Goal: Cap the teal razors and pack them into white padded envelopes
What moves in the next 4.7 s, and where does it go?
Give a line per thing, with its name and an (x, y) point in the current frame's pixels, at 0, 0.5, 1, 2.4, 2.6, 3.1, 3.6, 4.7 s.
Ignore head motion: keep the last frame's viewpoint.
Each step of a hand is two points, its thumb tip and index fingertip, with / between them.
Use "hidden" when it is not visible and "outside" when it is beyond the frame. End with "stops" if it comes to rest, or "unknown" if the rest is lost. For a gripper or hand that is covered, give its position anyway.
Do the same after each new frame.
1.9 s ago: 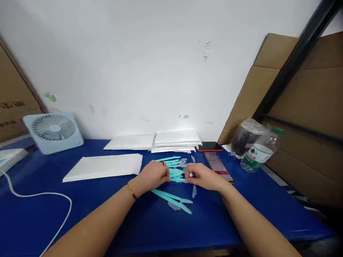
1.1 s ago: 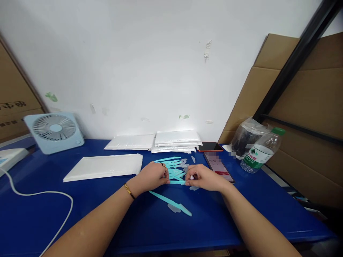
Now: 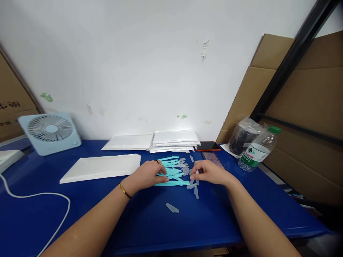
clear plastic razor cap: hidden hidden hidden hidden hidden (184, 161) (180, 163) (175, 164)
left hand: (168, 179)/(166, 176) (176, 182)/(175, 167) (168, 169)/(167, 161) (159, 165)/(160, 165) (161, 164)/(161, 164) (163, 171)/(162, 172) (160, 166)/(163, 167) (165, 165)/(166, 166)
right hand: (192, 178)/(193, 178) (191, 159)/(190, 160) (192, 159)/(182, 156) (182, 159)/(182, 157) (179, 161)/(178, 158) (188, 161)/(185, 162) (184, 162)/(180, 163) (179, 164)/(176, 165)

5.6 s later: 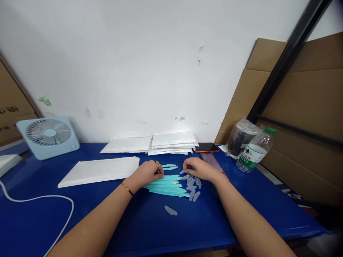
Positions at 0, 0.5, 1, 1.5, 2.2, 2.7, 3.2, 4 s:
clear plastic razor cap: hidden hidden hidden (183, 182) (182, 163) (175, 168) hidden hidden
clear plastic razor cap: (182, 171) (181, 163) (179, 165) hidden hidden hidden hidden hidden
left hand: (162, 176)/(162, 178) (161, 166)/(161, 168) (163, 166)/(162, 168) (164, 178)/(164, 177) (159, 164)/(159, 168) (163, 165)/(163, 169) (163, 179)/(163, 176) (163, 170)/(163, 171)
right hand: (187, 170)/(186, 172) (185, 162)/(182, 161) (180, 165)/(178, 164) (186, 182)/(183, 181) (187, 163)/(185, 163) (180, 169)/(178, 167) (190, 173)/(190, 172) (181, 171)/(180, 171)

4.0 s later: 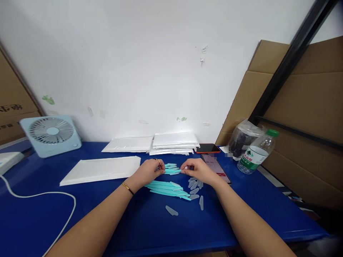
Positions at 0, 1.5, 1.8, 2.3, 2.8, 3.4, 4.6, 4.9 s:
teal razor: hidden (166, 184) (166, 184) (166, 184) (166, 184) (170, 180) (168, 167) hidden
left hand: (164, 170)/(164, 171) (163, 168)/(161, 170) (165, 168)/(163, 170) (163, 167)/(161, 169) (166, 167)/(164, 170) (163, 177)/(161, 178) (161, 167)/(161, 168) (160, 167)/(160, 165)
right hand: (182, 172)/(181, 171) (182, 170)/(183, 168) (183, 168)/(182, 167) (184, 168)/(184, 167) (179, 169)/(178, 169) (190, 183)/(189, 181) (187, 167)/(185, 165) (201, 183)/(197, 179)

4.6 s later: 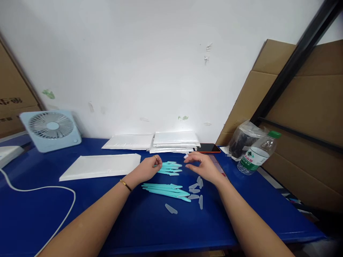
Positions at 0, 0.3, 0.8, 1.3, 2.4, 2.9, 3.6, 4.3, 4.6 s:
teal razor: hidden hidden hidden hidden (163, 185) (163, 185) (170, 175) (169, 169) hidden
clear plastic razor cap: hidden hidden (201, 184) (201, 184) (201, 184) (201, 184) (186, 176) (179, 168) hidden
clear plastic razor cap: hidden hidden (189, 184) (189, 184) (186, 175) (179, 171) hidden hidden hidden
clear plastic razor cap: hidden (199, 180) (189, 173) (182, 171) hidden hidden hidden hidden hidden
left hand: (162, 165)/(161, 166) (160, 165)/(160, 163) (166, 183)/(163, 181) (166, 178)/(163, 177) (167, 176)/(162, 176) (167, 172)/(165, 170) (164, 177)/(162, 178) (165, 171)/(166, 167) (166, 179)/(165, 177)
right hand: (188, 166)/(185, 164) (201, 182)/(197, 178) (191, 174)/(190, 172) (185, 171)/(184, 170) (190, 178)/(190, 176) (183, 172)/(182, 170) (188, 179)/(188, 178) (183, 172)/(181, 170) (193, 183)/(192, 180)

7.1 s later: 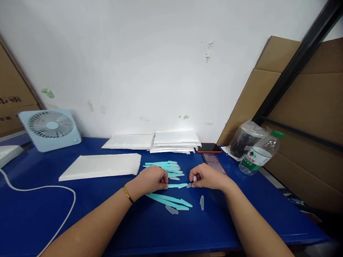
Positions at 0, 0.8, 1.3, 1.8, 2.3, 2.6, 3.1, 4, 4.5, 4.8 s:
teal razor: (171, 198) (171, 198) (175, 192) (174, 186) (173, 184) (173, 182) (175, 182) (190, 158) (194, 159) (194, 159)
teal razor: (167, 202) (167, 202) (167, 202) (167, 202) (167, 202) (167, 202) (167, 202) (174, 192) (168, 164) (169, 164)
clear plastic razor cap: (172, 210) (172, 210) (172, 210) (172, 210) (172, 210) (172, 210) (172, 210) (172, 210) (169, 213) (161, 224)
clear plastic razor cap: (202, 203) (202, 203) (194, 194) (189, 188) (186, 186) (184, 185) (184, 183) hidden hidden hidden
clear plastic razor cap: (189, 186) (181, 181) hidden hidden hidden hidden hidden hidden hidden hidden
left hand: (167, 188)/(166, 187) (165, 181)/(165, 181) (168, 191)/(167, 191) (166, 186)/(165, 186) (165, 183)/(164, 184) (164, 182)/(164, 182) (169, 182)/(168, 183) (166, 195)/(164, 194) (162, 169)/(161, 170) (163, 166)/(163, 166)
right hand: (194, 187)/(192, 184) (182, 181)/(182, 181) (198, 198)/(195, 193) (193, 191)/(194, 188) (190, 189)/(191, 186) (189, 187)/(190, 185) (187, 185)/(188, 185) (195, 168)/(194, 170) (175, 209)/(173, 210) (168, 218)/(160, 204)

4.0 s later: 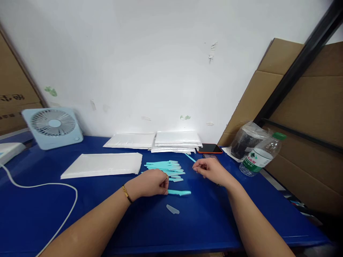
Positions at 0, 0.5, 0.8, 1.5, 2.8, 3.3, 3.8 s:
teal razor: (175, 192) (169, 164) (170, 164) (170, 159) (171, 162) (180, 177) (191, 163)
clear plastic razor cap: (173, 209) (170, 213) (162, 223) (164, 206) (186, 163) (187, 180) hidden
left hand: (167, 194)/(165, 193) (163, 169)/(162, 170) (164, 165)/(164, 166) (168, 163)/(165, 172) (168, 163)/(165, 170) (173, 173)/(173, 173) (169, 178)/(169, 160)
right hand: (196, 168)/(195, 171) (176, 209)/(174, 210) (169, 217)/(161, 203) (172, 208)/(162, 208) (190, 163)/(188, 164) (189, 178)/(187, 180) (204, 173)/(205, 171)

